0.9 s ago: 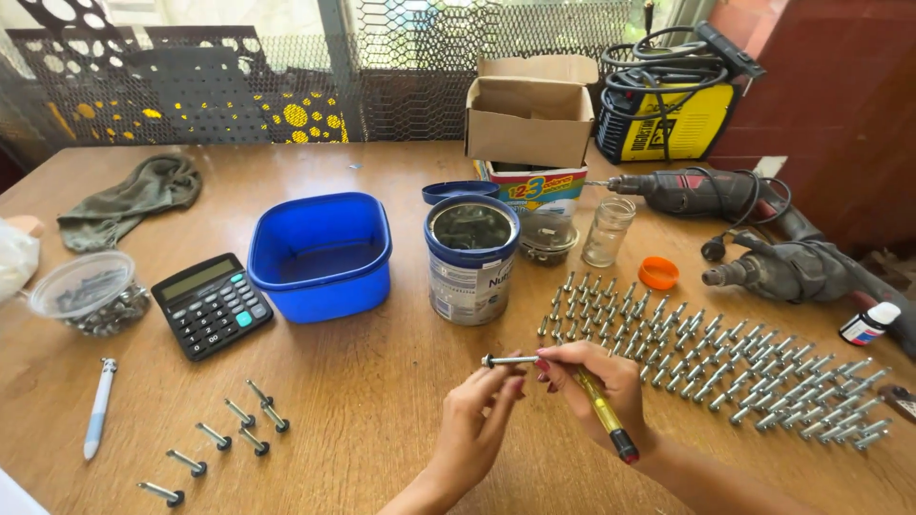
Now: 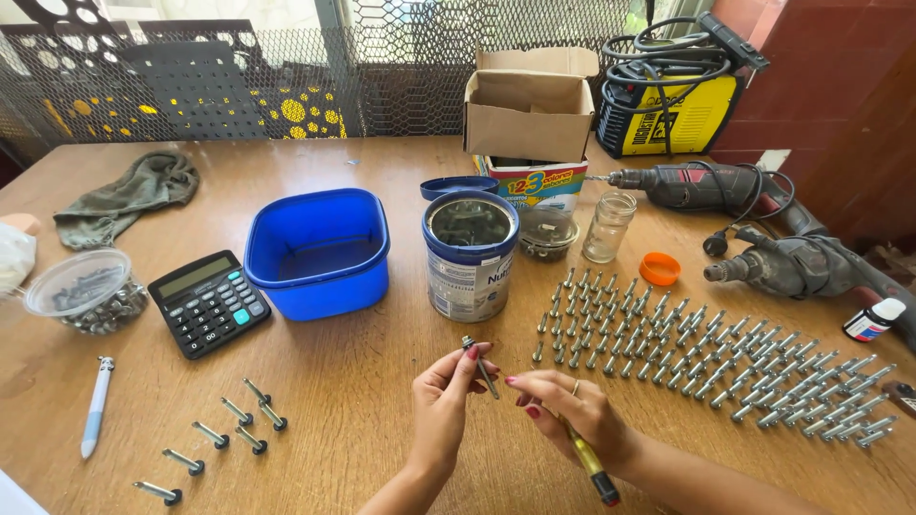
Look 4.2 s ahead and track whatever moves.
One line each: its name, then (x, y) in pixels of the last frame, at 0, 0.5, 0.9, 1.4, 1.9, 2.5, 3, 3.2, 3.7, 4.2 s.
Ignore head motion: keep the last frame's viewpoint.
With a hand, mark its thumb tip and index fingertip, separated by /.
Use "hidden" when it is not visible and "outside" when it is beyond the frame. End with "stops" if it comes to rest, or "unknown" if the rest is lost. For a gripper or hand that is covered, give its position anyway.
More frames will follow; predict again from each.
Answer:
silver screw with black washer: (481, 368) (498, 390) (506, 401) (505, 405) (504, 406) (504, 407) (508, 403) stops
yellow screwdriver with black and red cap: (584, 452) (595, 394) (600, 388) (600, 392) stops
left hand: (474, 354)/(491, 344) (498, 368)/(520, 383) (510, 378)/(527, 398) (513, 379)/(528, 403) (511, 384)/(529, 408) (513, 383)/(529, 408) (515, 383)/(530, 402) (515, 384)/(528, 404) (516, 387)/(525, 411) (510, 380)/(526, 394)
right hand: (529, 406)/(515, 385) (539, 382)/(536, 362) (540, 386)/(534, 374) (542, 391)/(535, 381) stops

